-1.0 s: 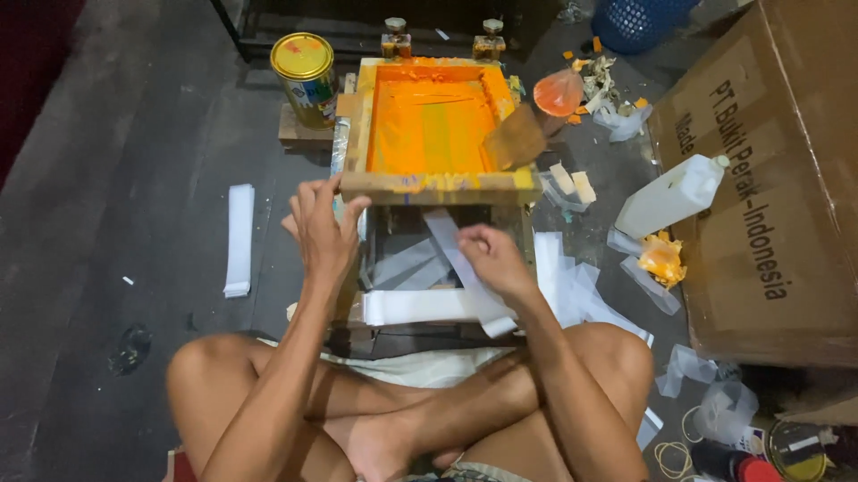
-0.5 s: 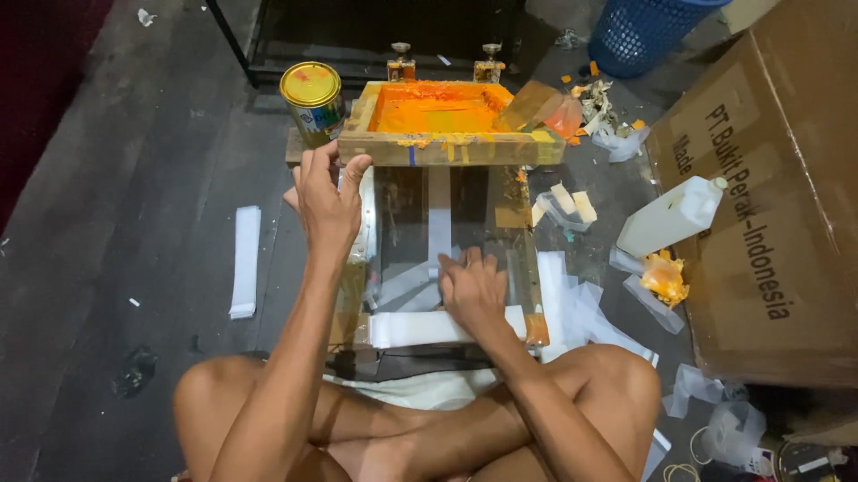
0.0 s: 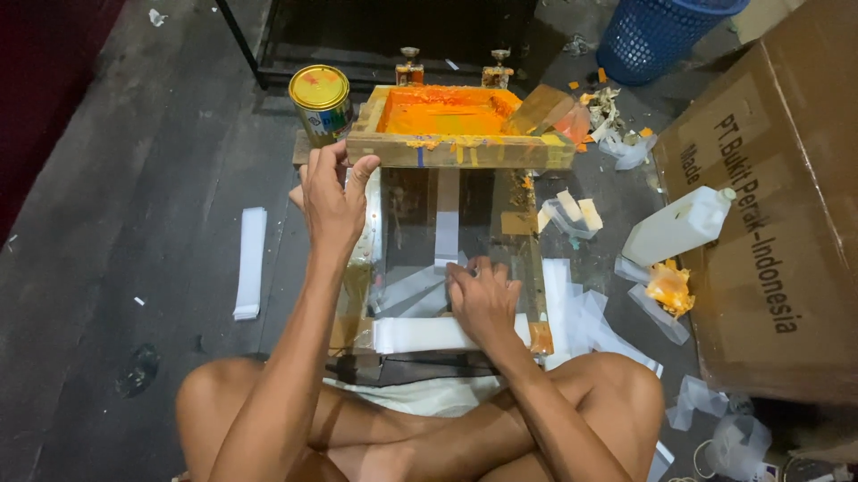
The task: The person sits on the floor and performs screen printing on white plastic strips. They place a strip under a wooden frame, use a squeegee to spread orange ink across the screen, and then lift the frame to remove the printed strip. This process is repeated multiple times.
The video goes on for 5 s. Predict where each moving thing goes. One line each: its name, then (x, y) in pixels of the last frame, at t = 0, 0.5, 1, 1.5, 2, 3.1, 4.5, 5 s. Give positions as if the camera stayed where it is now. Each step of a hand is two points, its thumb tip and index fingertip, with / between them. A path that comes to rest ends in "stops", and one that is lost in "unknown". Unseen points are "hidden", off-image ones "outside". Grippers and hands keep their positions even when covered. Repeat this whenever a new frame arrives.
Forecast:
wooden screen printing frame with orange ink: (453, 123) (455, 122) (455, 120) (456, 120) (454, 122) (450, 182) stops
wooden squeegee: (539, 112) (539, 112) (539, 112) (539, 112) (539, 112) (539, 112) (539, 112) (472, 157)
left hand: (375, 155)/(353, 150) (376, 154)/(352, 147) (376, 151)/(352, 144) (377, 153)/(352, 144) (376, 154)/(352, 145) (388, 270)/(369, 248) (398, 245)/(379, 231) (386, 212)/(376, 212)
right hand: (454, 282)/(450, 274) (458, 275)/(455, 273) (450, 282)/(442, 269) (449, 278)/(441, 267) (449, 276)/(442, 266) (508, 279)/(492, 274) (518, 247)/(555, 218) (468, 176)/(472, 158)

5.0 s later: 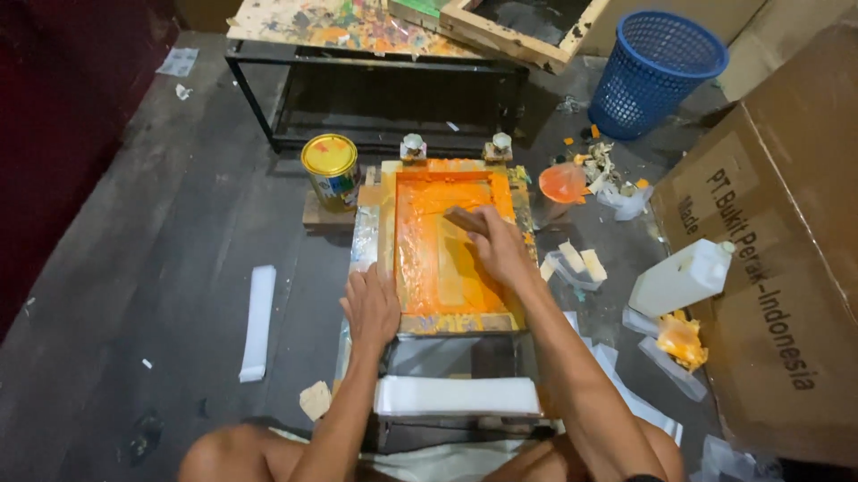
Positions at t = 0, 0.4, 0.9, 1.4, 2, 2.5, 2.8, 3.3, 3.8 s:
wooden squeegee: (469, 224) (450, 226) (448, 310) (445, 221) (446, 300) (444, 229) (443, 305) (444, 251) (442, 278)
right hand: (467, 236)/(470, 219) (453, 231)/(440, 223) (458, 312)/(440, 310) (442, 228)/(433, 220) (456, 305)/(445, 302) (455, 238)/(444, 231) (459, 312)/(450, 307) (459, 262)/(447, 246) (455, 292)/(448, 274)

